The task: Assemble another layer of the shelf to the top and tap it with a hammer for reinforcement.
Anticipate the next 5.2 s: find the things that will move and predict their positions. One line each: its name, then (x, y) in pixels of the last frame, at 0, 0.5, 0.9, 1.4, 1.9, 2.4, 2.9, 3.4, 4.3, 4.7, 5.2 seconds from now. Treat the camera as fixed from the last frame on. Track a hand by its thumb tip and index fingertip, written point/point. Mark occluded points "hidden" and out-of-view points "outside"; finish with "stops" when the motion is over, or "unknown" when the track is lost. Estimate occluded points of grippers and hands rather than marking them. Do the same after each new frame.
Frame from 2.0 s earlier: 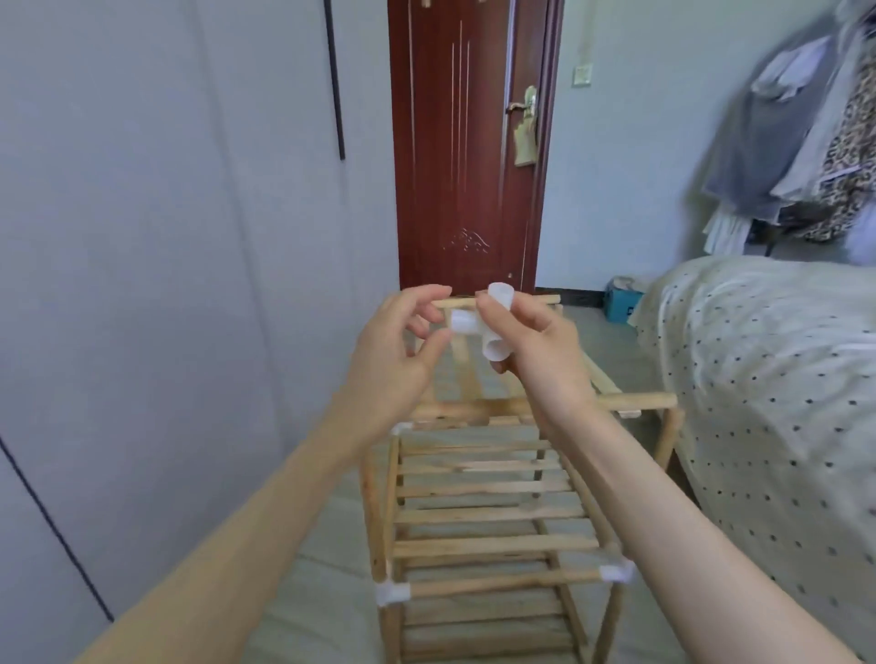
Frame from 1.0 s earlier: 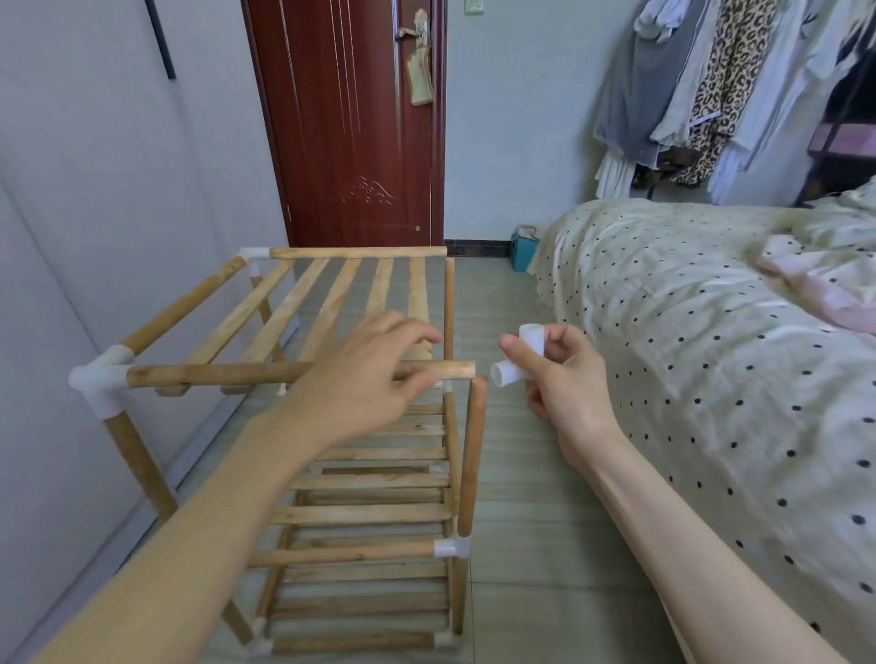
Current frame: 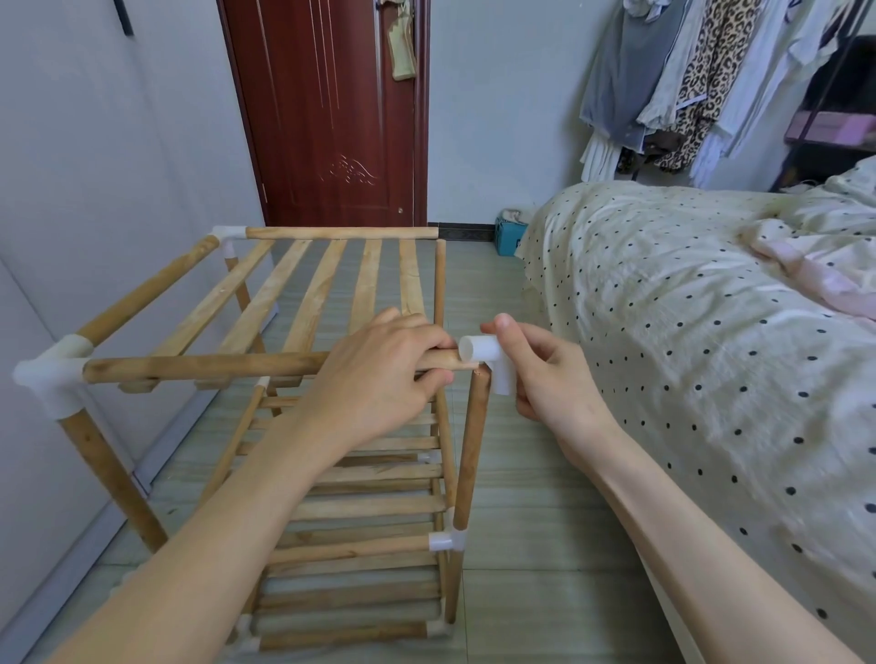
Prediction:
white plastic corner connector: (493, 356) (508, 355) (490, 348) (484, 364) (477, 368) (457, 348) (474, 359) (460, 357) (458, 361) (458, 361) (441, 394)
left hand: (459, 364)/(463, 344) (465, 350)/(474, 329) (496, 361)/(477, 304) (455, 366)/(457, 340) (410, 372)/(399, 368) (401, 350)/(390, 346) (409, 367)/(400, 362) (409, 366)/(397, 360) (404, 354)/(393, 352) (392, 369)/(379, 367) (389, 389)/(372, 386)
right hand: (498, 311)/(477, 334) (506, 320)/(504, 307) (489, 319)/(493, 313) (485, 338)/(486, 314) (479, 356)/(465, 345) (459, 335)/(457, 348) (506, 262)/(447, 326) (486, 236)/(422, 287) (460, 394)/(449, 400) (494, 324)/(440, 366) (452, 350)/(427, 379)

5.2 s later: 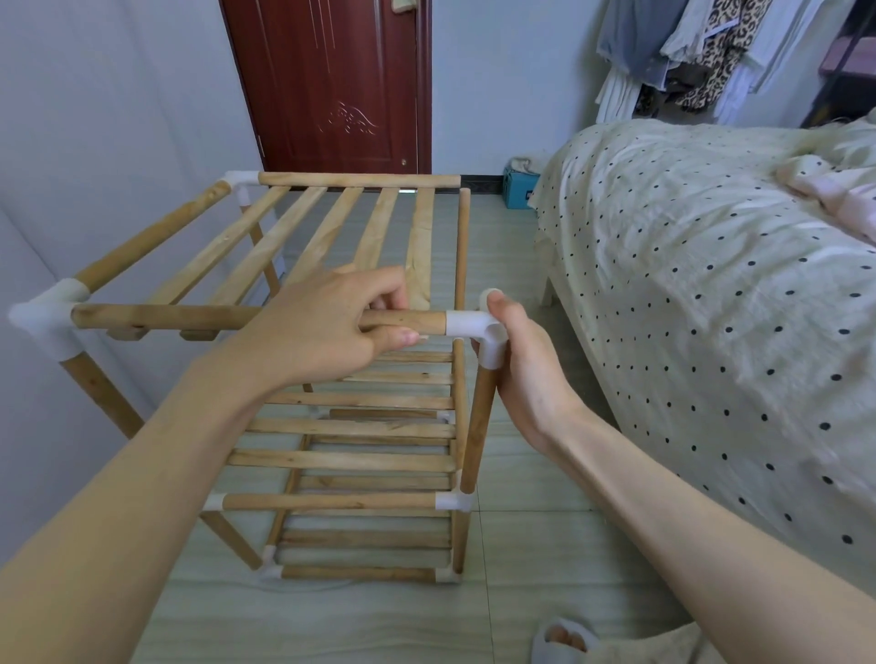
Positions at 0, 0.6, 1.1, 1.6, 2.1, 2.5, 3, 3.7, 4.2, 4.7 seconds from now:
wooden slatted shelf rack: (342, 397) (348, 380) (349, 349) (353, 343) (342, 368) stops
white plastic corner connector: (483, 330) (450, 314) (340, 297) (167, 287) (119, 284) (119, 284) (119, 284) (119, 284) (119, 284) (145, 278)
wooden rod: hidden hidden hidden hidden hidden outside outside outside (243, 332) (367, 280)
left hand: (421, 332)/(404, 329) (384, 302)/(386, 287) (369, 315)/(328, 286) (179, 293)/(177, 247) (155, 437)/(157, 403) outside outside (42, 445)/(2, 428) (93, 332)/(114, 336) (90, 285)/(119, 262)
right hand: (482, 293)/(456, 323) (460, 289)/(423, 321) (366, 370)/(333, 353) (334, 441)/(315, 410) (290, 513)/(290, 490) (200, 663)/(198, 627) outside (181, 482)/(177, 458) (254, 340)/(249, 322) (326, 259)/(307, 274)

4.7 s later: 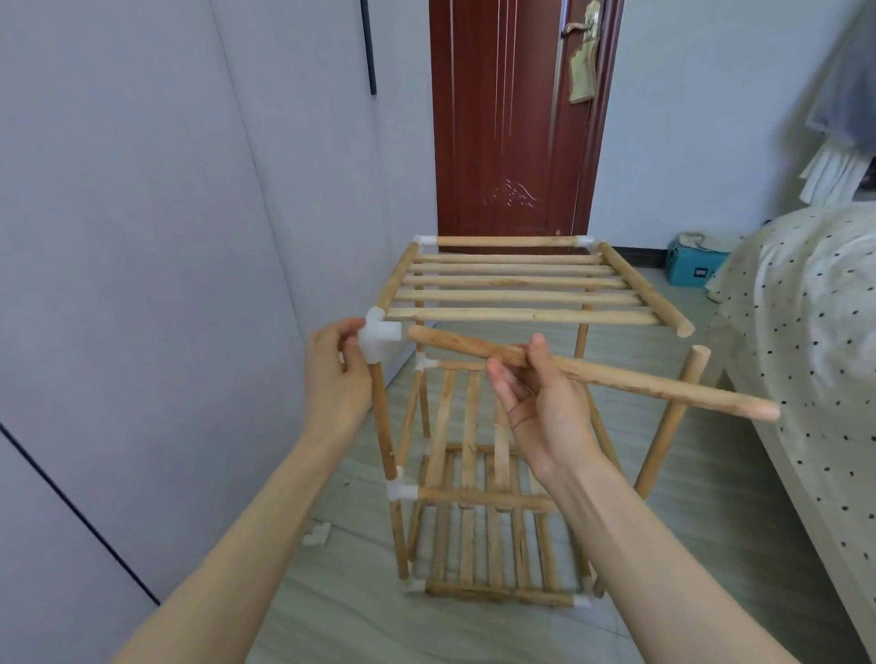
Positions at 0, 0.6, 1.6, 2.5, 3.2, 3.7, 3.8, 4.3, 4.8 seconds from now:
white plastic corner connector: (378, 333) (383, 335) (352, 381) (348, 361) (328, 354) stops
wooden rod: (589, 372) (556, 353) (511, 364) (511, 366) hidden hidden hidden hidden (497, 363)
white plastic corner connector: (316, 535) (316, 535) (316, 535) (316, 535) (316, 535) (305, 550) (303, 554) (287, 575) (389, 451)
left hand: (347, 335)/(366, 319) (370, 328)/(392, 321) (343, 375)/(362, 362) (340, 353)/(361, 346) (267, 530)/(277, 513) (309, 551)/(318, 515) (317, 550)/(324, 526) (289, 571)/(289, 575) (380, 446)/(380, 439)
right hand: (526, 337)/(509, 349) (511, 330)/(493, 341) (472, 349)/(443, 362) (446, 370)/(431, 373) (306, 566)/(312, 576) (339, 632)/(331, 598) (337, 630)/(331, 599) (337, 606)/(345, 611) (428, 440)/(415, 446)

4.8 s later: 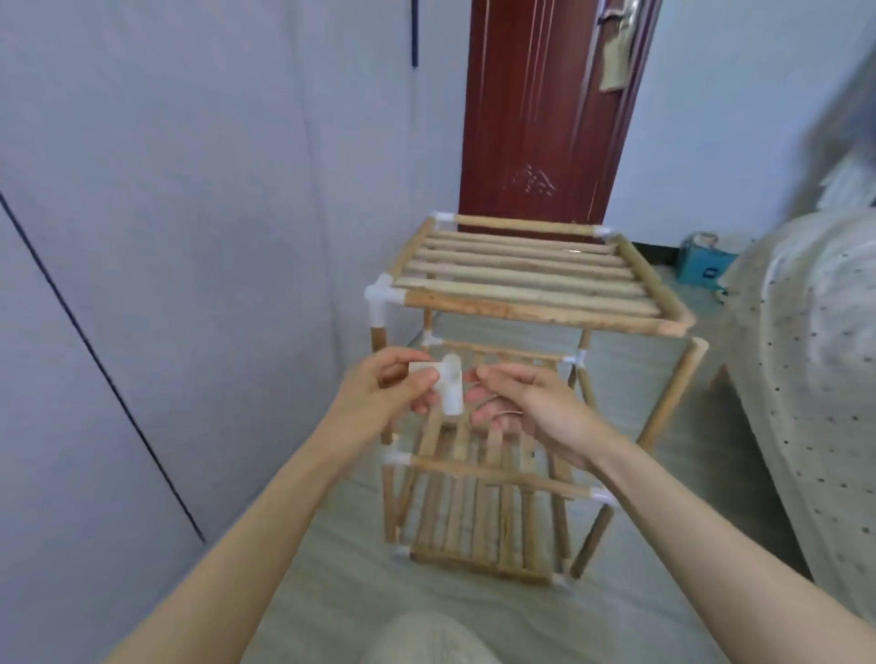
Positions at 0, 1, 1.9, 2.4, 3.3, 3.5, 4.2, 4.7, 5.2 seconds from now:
wooden slatted shelf rack: (513, 397) (484, 384) (488, 384) (479, 403) (481, 406) (475, 406) stops
wooden rod: (545, 312) (524, 311) (528, 304) (492, 285) (396, 273) (385, 270) (377, 264) (375, 259) (372, 248)
white plastic corner connector: (443, 379) (769, 330) (728, 315) (667, 323) (469, 327) (435, 325) (412, 314) (418, 308) (418, 301)
left hand: (436, 374)/(436, 368) (692, 299)/(694, 319) (726, 329)/(709, 318) (622, 327)/(637, 331) (477, 360)/(465, 317) (437, 355)/(430, 315) (441, 321)/(417, 322) (411, 272)/(397, 272) (406, 278)/(404, 276)
right hand: (478, 374)/(462, 381) (743, 346)/(766, 309) (725, 335)/(722, 297) (657, 353)/(617, 361) (501, 343)/(503, 309) (477, 341)/(483, 315) (451, 339)/(452, 315) (432, 323)/(425, 309) (429, 322)/(422, 313)

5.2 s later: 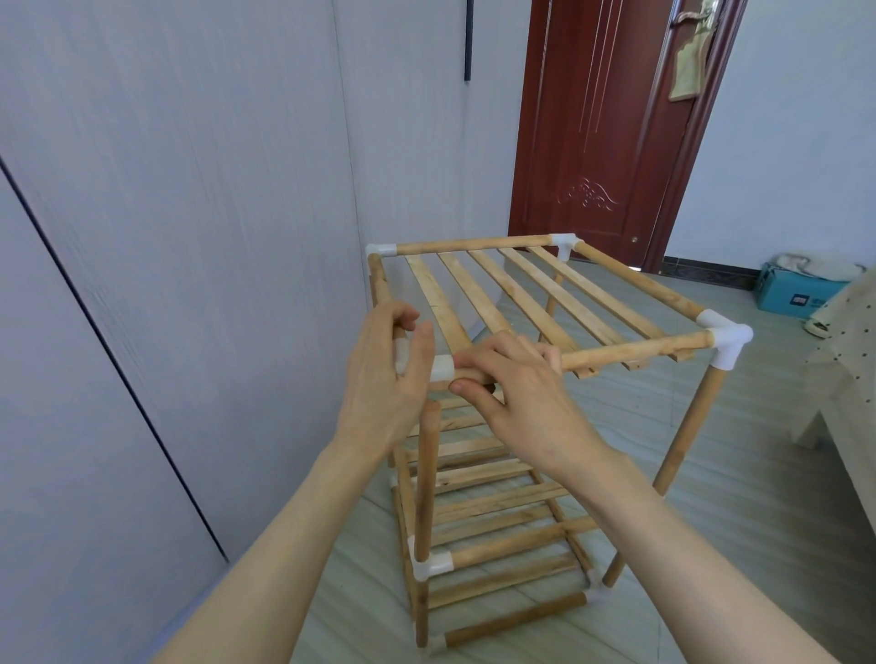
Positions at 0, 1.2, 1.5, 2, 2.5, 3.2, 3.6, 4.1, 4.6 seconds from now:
white plastic corner connector: (427, 366) (424, 370) (433, 368) (403, 361) (431, 370) (431, 370) (431, 370) (443, 385) (474, 388)
left hand: (423, 326)/(423, 321) (403, 336)/(419, 360) (400, 331)/(422, 348) (458, 373)/(416, 345) (434, 404)/(448, 375) (451, 423)/(461, 388) (446, 419)/(463, 392) (454, 405)/(445, 378) (441, 358)/(480, 333)
right hand: (448, 375)/(442, 362) (447, 370)/(435, 353) (453, 367)/(441, 356) (457, 349)/(447, 343) (472, 353)/(462, 342) (488, 357)/(478, 345) (497, 357)/(485, 346) (492, 374)/(475, 356) (491, 380)/(475, 373)

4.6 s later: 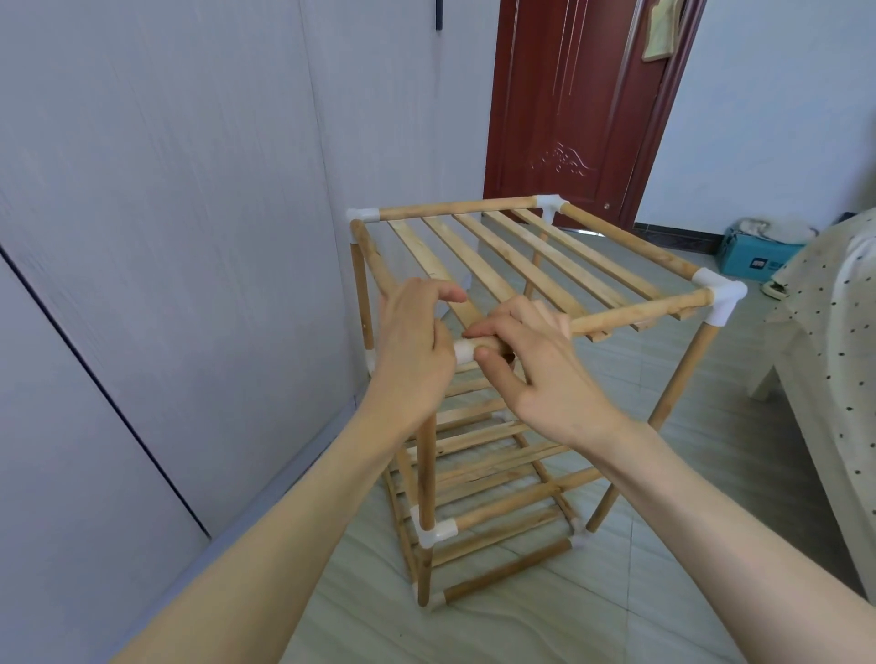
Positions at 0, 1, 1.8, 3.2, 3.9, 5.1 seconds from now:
wooden slatted shelf rack: (495, 404) (474, 417) (478, 409) (496, 411) stops
wooden rod: (382, 271) (459, 346) (483, 341) (563, 310) stops
white plastic corner connector: (460, 352) (754, 346) stops
left hand: (424, 324)/(464, 297) (619, 329)/(613, 344) (639, 333)/(620, 345) (597, 392)/(639, 341) outside/(281, 657) (469, 300)/(484, 316)
right hand: (477, 344)/(460, 338) (652, 314)/(655, 307) (649, 332)/(641, 318) (646, 432)/(626, 424) (394, 650)/(390, 611) (533, 414)/(549, 433)

